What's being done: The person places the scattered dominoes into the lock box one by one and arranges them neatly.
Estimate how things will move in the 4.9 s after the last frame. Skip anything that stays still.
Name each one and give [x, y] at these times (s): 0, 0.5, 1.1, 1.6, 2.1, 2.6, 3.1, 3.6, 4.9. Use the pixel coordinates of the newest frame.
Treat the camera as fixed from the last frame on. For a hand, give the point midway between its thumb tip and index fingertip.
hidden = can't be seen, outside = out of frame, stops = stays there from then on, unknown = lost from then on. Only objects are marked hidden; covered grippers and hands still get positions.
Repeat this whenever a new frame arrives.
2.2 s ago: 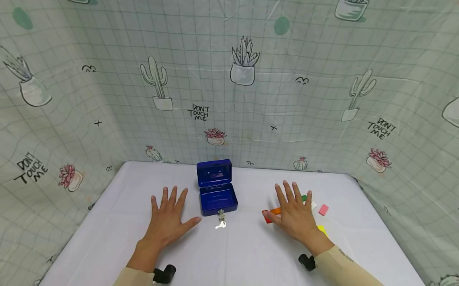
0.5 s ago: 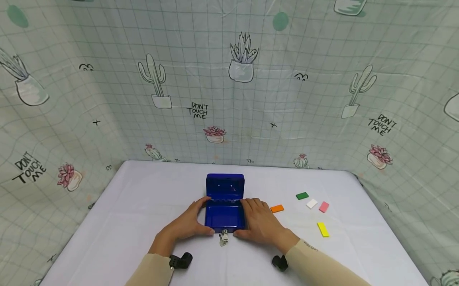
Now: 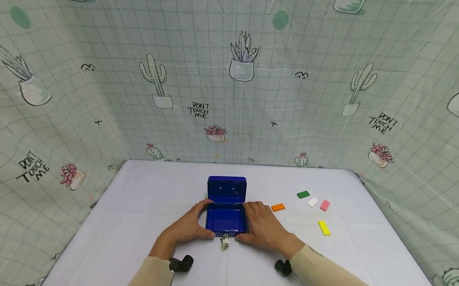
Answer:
red domino: [268, 213] [268, 213] [269, 213] [267, 214] [266, 212] [264, 208] [249, 206] [225, 212] [212, 216]
right hand: [240, 219] [267, 206] [271, 211] [269, 213] [268, 210] [265, 207] [252, 205] [228, 211] [215, 215]

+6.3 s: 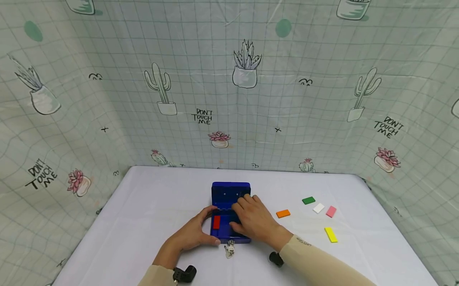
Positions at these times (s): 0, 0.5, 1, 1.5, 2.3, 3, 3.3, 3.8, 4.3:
orange domino: [283, 214] [283, 214] [282, 213] [281, 216] [284, 215] [283, 213] [281, 209] [258, 210] [229, 218]
right hand: [235, 215] [279, 209] [284, 214] [283, 215] [286, 215] [286, 213] [284, 209] [263, 210] [233, 217]

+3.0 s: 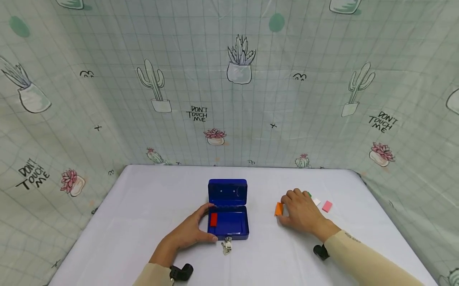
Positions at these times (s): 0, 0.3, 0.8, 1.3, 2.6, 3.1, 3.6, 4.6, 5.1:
orange domino: [279, 209] [277, 206] [255, 206] [226, 215] [219, 219] stops
right hand: [282, 209] [281, 206] [259, 206] [230, 214] [224, 219] [224, 219] [224, 219] [226, 213] [257, 212]

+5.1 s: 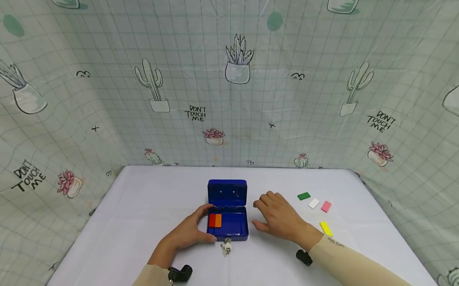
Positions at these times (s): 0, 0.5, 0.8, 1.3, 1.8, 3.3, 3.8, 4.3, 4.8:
yellow domino: [326, 229] [326, 229] [326, 229] [326, 229] [326, 227] [323, 224] [318, 219] [292, 207] [272, 205]
right hand: [256, 212] [299, 214] [318, 220] [327, 226] [324, 224] [323, 223] [318, 218] [295, 207] [274, 205]

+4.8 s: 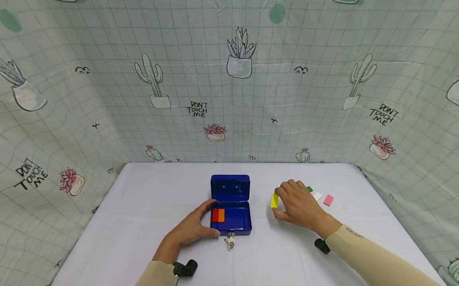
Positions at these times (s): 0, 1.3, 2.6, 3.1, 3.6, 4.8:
yellow domino: [275, 200] [236, 209] [228, 214] stops
right hand: [277, 200] [238, 209] [232, 214] [230, 214] [229, 215] [233, 207]

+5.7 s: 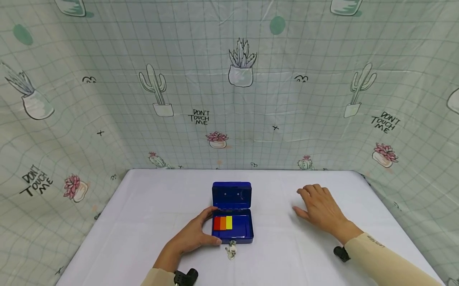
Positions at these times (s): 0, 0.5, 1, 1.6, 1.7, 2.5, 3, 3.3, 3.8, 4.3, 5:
pink domino: [331, 208] [331, 208] [331, 208] [331, 208] [331, 208] [330, 206] [321, 202] [309, 199] [289, 201] [276, 203] [262, 211]
right hand: [297, 198] [328, 202] [332, 206] [332, 208] [332, 208] [331, 205] [323, 201] [312, 198] [294, 199] [280, 201] [266, 207]

